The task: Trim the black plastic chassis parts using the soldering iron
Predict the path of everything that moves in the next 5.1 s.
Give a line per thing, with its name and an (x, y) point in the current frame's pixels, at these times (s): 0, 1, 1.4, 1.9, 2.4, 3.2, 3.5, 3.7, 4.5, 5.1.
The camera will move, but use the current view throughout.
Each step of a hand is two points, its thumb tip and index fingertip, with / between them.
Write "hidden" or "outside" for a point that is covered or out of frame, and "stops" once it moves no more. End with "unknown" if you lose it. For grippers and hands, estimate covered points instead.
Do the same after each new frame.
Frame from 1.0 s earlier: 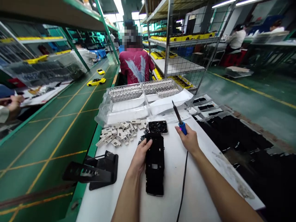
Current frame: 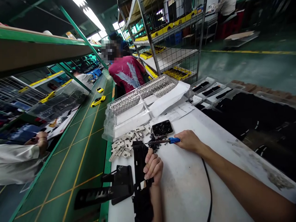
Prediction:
blue-handled soldering iron: (170, 141) (170, 142) (170, 142) (170, 142) (164, 122) (172, 121) (168, 126) (167, 127) (166, 133) (165, 136)
black plastic chassis: (142, 182) (142, 182) (141, 183) (141, 183) (167, 172) (168, 170) (168, 168) (167, 168) (169, 175) (171, 177)
left hand: (150, 152)/(147, 163) (148, 151)/(152, 159) (149, 153)/(151, 161) (146, 154)/(151, 159) (161, 147)/(159, 156) (157, 146)/(159, 148) (157, 146)/(152, 138) (157, 146)/(151, 138) (163, 150)/(159, 139) (165, 151)/(166, 142)
right hand: (174, 140)/(180, 144) (173, 141)/(179, 145) (173, 142)/(180, 145) (172, 142)/(179, 146) (168, 127)/(169, 128) (168, 127)/(169, 128) (165, 133)/(168, 135) (163, 136)/(166, 137) (162, 145)/(165, 142) (164, 145)/(167, 143)

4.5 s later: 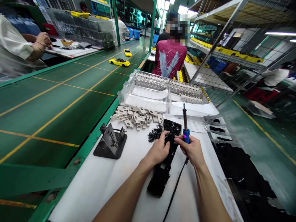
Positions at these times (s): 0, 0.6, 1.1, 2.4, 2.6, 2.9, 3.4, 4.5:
blue-handled soldering iron: (186, 132) (180, 134) (186, 132) (178, 138) stops
black plastic chassis: (163, 165) (163, 168) (164, 169) (142, 161) stops
left hand: (169, 142)/(170, 132) (172, 145)/(176, 138) (176, 143)/(177, 142) (162, 133)/(165, 140) (163, 136)/(168, 137) stops
right hand: (175, 138)/(176, 139) (175, 140)/(176, 140) (179, 140)/(182, 142) (179, 139)/(180, 143) (179, 139)/(177, 142) (178, 139)/(179, 143) (178, 140)/(180, 145) (180, 140)/(181, 145)

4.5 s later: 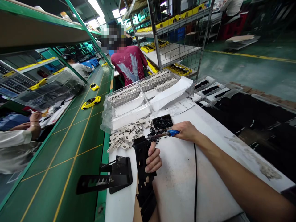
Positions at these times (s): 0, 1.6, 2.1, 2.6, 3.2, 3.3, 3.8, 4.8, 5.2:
blue-handled soldering iron: (169, 133) (131, 128) (124, 133) (122, 132) (165, 128) (165, 128) (168, 127) (168, 131) (171, 130)
black plastic chassis: (144, 177) (168, 169) (167, 169) (166, 168) (162, 157) (163, 157) (170, 149) (172, 157) (172, 156)
left hand: (155, 142)/(160, 140) (163, 146)/(162, 144) unknown
right hand: (172, 132)/(176, 135) (131, 139)/(135, 137) (126, 142)/(130, 138) (123, 139)/(126, 137) (160, 135)/(162, 126) (161, 134)/(162, 125) (164, 133)/(169, 128) (162, 136)/(168, 135) (165, 135)/(170, 136)

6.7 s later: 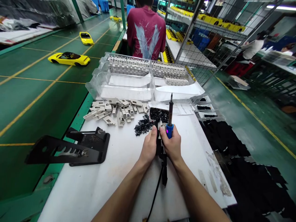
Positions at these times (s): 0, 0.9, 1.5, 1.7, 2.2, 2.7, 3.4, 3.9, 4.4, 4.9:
blue-handled soldering iron: (170, 126) (177, 122) (171, 127) (173, 124) (191, 113) (188, 139) (185, 140) stops
black plastic chassis: (162, 153) (162, 144) (157, 147) (158, 143) (146, 147) (142, 157) (146, 154) (148, 153) stops
left hand: (157, 126)/(165, 130) (159, 129)/(161, 127) (152, 125)/(157, 125) (156, 126)/(157, 125) (145, 131)/(148, 133) (152, 146)/(146, 149) (155, 146)/(150, 150) (156, 146)/(150, 151) stops
right hand: (161, 129)/(164, 132) (170, 128)/(167, 127) (159, 135)/(163, 129) (162, 131)/(166, 128) (190, 124)/(185, 118) (189, 134)/(198, 144) (186, 135)/(197, 144) stops

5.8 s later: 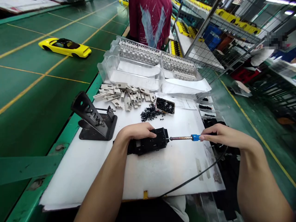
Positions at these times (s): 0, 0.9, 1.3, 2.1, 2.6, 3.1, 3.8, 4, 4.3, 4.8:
blue-handled soldering iron: (193, 138) (192, 136) (192, 134) (189, 137) (182, 137) (181, 137) (184, 137) (183, 136) stops
black plastic chassis: (146, 142) (145, 142) (143, 143) (141, 142) (140, 142) stops
right hand: (200, 140)/(205, 144) (199, 137)/(206, 142) (199, 136)/(207, 140) (196, 140)/(202, 145) (188, 138)/(194, 143) (188, 138)/(194, 143) (191, 139)/(197, 144) (190, 137)/(196, 141) (190, 135)/(196, 140) (188, 134)/(196, 139)

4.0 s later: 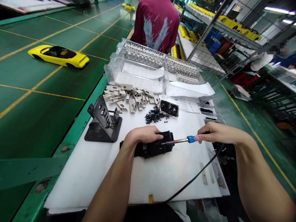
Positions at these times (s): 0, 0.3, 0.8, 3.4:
blue-handled soldering iron: (189, 139) (188, 137) (188, 137) (196, 117)
left hand: (164, 138)/(156, 142) (164, 138)/(156, 142) (163, 138)/(156, 142) (162, 191)/(156, 168)
right hand: (196, 141)/(202, 145) (196, 138)/(201, 143) (195, 138)/(202, 143) (198, 122)/(189, 126)

